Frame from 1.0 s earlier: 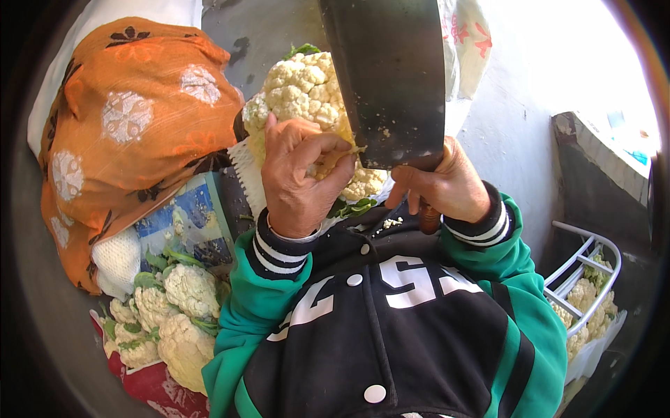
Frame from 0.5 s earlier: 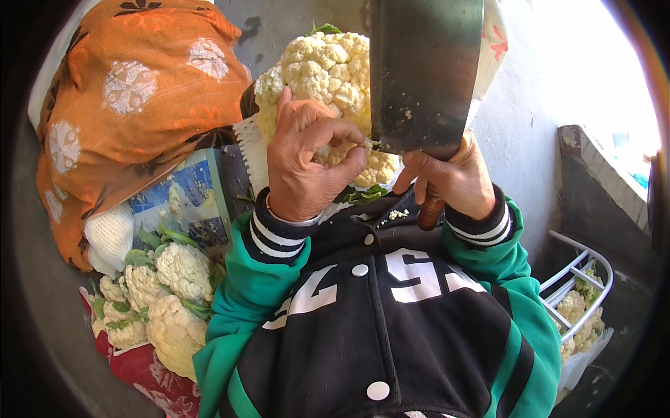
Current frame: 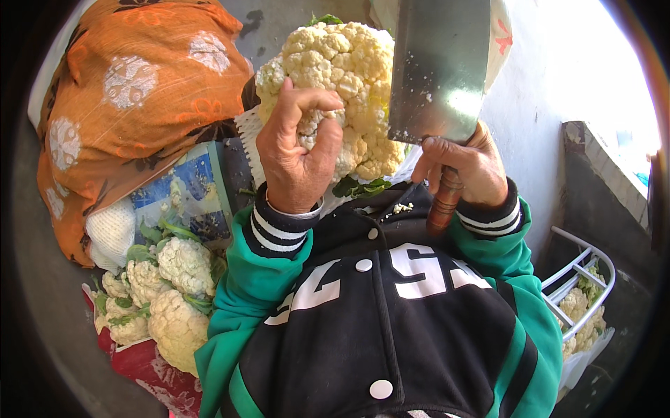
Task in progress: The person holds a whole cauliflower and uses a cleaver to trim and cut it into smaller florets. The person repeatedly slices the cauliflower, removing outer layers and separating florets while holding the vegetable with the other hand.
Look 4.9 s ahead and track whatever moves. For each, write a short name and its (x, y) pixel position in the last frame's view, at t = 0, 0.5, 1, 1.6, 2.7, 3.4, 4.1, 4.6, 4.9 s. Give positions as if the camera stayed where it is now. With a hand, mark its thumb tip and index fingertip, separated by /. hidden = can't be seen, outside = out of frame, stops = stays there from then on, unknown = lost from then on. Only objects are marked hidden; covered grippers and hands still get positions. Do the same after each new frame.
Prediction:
steel cleaver with wooden handle: (440, 75) (447, 87) (444, 90) (446, 89) (465, 92) (461, 95) (467, 102) stops
large whole cauliflower: (333, 94) (339, 95) (336, 93) (336, 93) (348, 92) (339, 91) stops
left hand: (332, 116)/(334, 101) (365, 124)/(359, 114) (381, 126)/(369, 114) (373, 118)/(369, 109) (376, 118)/(373, 114) (374, 129)/(371, 109) (373, 124)/(367, 112) (376, 125)/(370, 106) (381, 128)/(388, 113)
right hand: (425, 143)/(418, 136) (428, 135)/(425, 136) (429, 133)/(422, 133) (431, 132)/(426, 131) (443, 127)/(437, 128) (440, 133)/(420, 129) (433, 142)/(416, 131) (428, 147)/(411, 132) (428, 150)/(410, 132)

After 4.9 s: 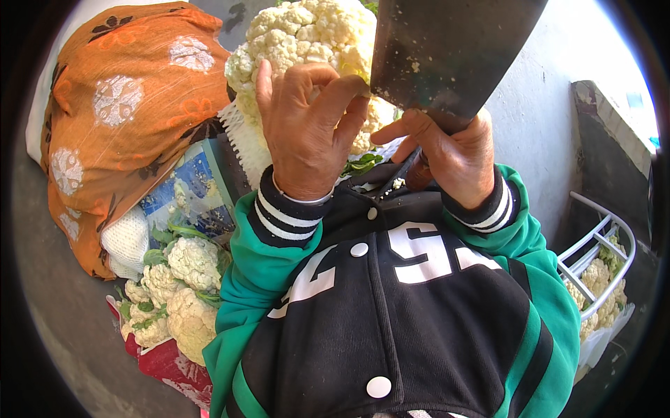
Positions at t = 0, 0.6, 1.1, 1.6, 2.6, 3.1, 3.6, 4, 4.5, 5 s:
steel cleaver with wooden handle: (448, 59) (452, 52) (451, 57) (442, 59) (416, 61) (417, 58) (420, 59) (414, 61) (406, 61) (403, 64)
small cauliflower trimming: hidden hidden hidden hidden hidden (362, 97) (186, 111) hidden hidden hidden
left hand: (360, 99)/(361, 82) (360, 100)/(363, 84) (362, 96)/(363, 83) (361, 99)/(363, 87) (357, 99)/(356, 90) (353, 100)/(348, 91) (179, 114)/(163, 108) (338, 102)/(328, 85) (344, 105)/(337, 85) (346, 110)/(338, 94)
right hand: (414, 116)/(389, 100) (410, 106)/(389, 101) (414, 111)/(393, 103) (407, 117)/(393, 103) (399, 114)/(381, 109) (395, 114)/(380, 103) (404, 113)/(389, 99) (404, 117)/(389, 102) (404, 117)/(391, 110) (404, 126)/(393, 116)

